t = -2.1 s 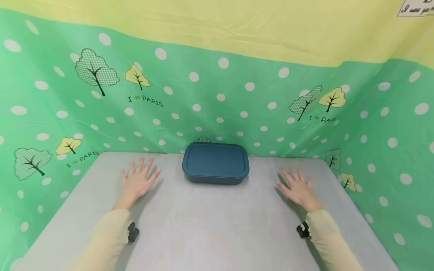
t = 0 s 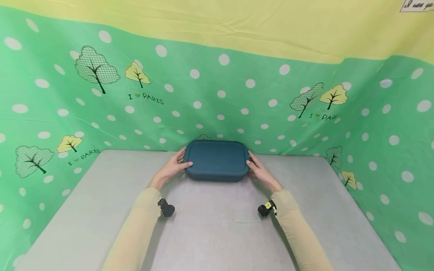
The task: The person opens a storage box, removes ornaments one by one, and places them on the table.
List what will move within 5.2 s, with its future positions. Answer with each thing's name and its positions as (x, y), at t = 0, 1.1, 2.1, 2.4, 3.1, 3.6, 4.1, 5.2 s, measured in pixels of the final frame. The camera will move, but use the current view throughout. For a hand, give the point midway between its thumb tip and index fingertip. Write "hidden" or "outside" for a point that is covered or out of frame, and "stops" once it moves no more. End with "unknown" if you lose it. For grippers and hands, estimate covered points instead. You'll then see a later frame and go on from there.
dark teal box lid: (216, 158) (221, 156) (241, 155) (251, 157) (270, 161) (282, 163) (293, 169) (288, 171)
left hand: (185, 155) (184, 157) (206, 152) (217, 153) (238, 157) (251, 159) (263, 170) (259, 175)
right hand: (246, 156) (252, 157) (273, 160) (283, 161) (300, 166) (312, 165) (323, 171) (315, 175)

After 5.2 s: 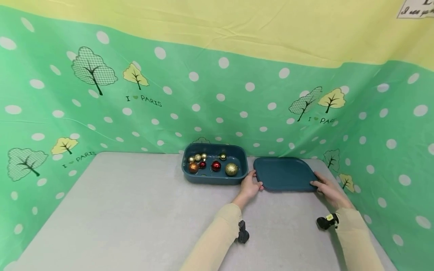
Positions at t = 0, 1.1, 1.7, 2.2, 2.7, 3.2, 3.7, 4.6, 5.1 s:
left hand: (257, 177) (264, 176) (247, 168) (223, 166) (193, 160) (177, 162) (185, 161) (185, 161) unknown
right hand: (313, 178) (302, 176) (276, 178) (259, 176) (248, 169) (238, 167) (229, 166) (224, 165) (220, 170)

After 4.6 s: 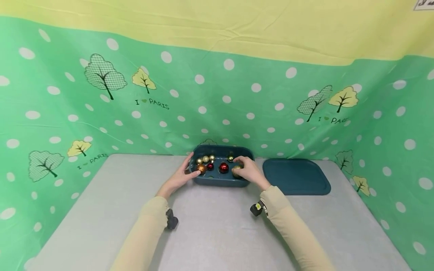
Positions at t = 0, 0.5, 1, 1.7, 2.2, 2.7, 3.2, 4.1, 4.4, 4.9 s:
large gold glitter ornament: (237, 171) (231, 172) (228, 169) (238, 173) (254, 179) (264, 193) (266, 197) stops
right hand: (231, 166) (227, 171) (225, 168) (236, 171) (252, 178) (264, 192) (265, 196) (265, 193) (265, 188) (256, 179)

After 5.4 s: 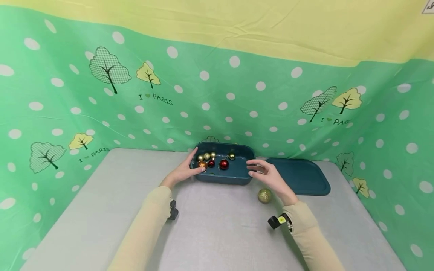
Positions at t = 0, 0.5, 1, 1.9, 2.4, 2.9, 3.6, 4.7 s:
larger shiny red ornament: (224, 164) (224, 164) (224, 164) (223, 164) (223, 164) (222, 162) (226, 163) (247, 174)
right hand: (246, 168) (235, 164) (225, 161) (221, 161) (217, 164) (217, 162) (221, 163) (244, 175)

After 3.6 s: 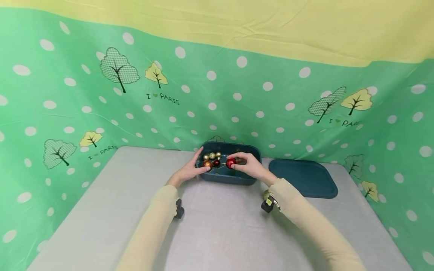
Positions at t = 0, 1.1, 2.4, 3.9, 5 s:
larger shiny red ornament: (231, 163) (252, 174) (287, 195) (282, 197) (282, 197)
right hand: (227, 163) (250, 175) (286, 195) (286, 187) (246, 168)

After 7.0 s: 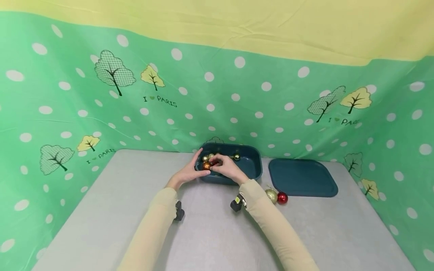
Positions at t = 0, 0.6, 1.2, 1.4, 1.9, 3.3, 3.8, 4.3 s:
orange ornament: (207, 166) (206, 166) (206, 167) (206, 166) (212, 163) (239, 168) (254, 175) (269, 181)
right hand: (207, 165) (203, 167) (204, 166) (204, 165) (210, 161) (237, 166) (252, 174) (267, 181)

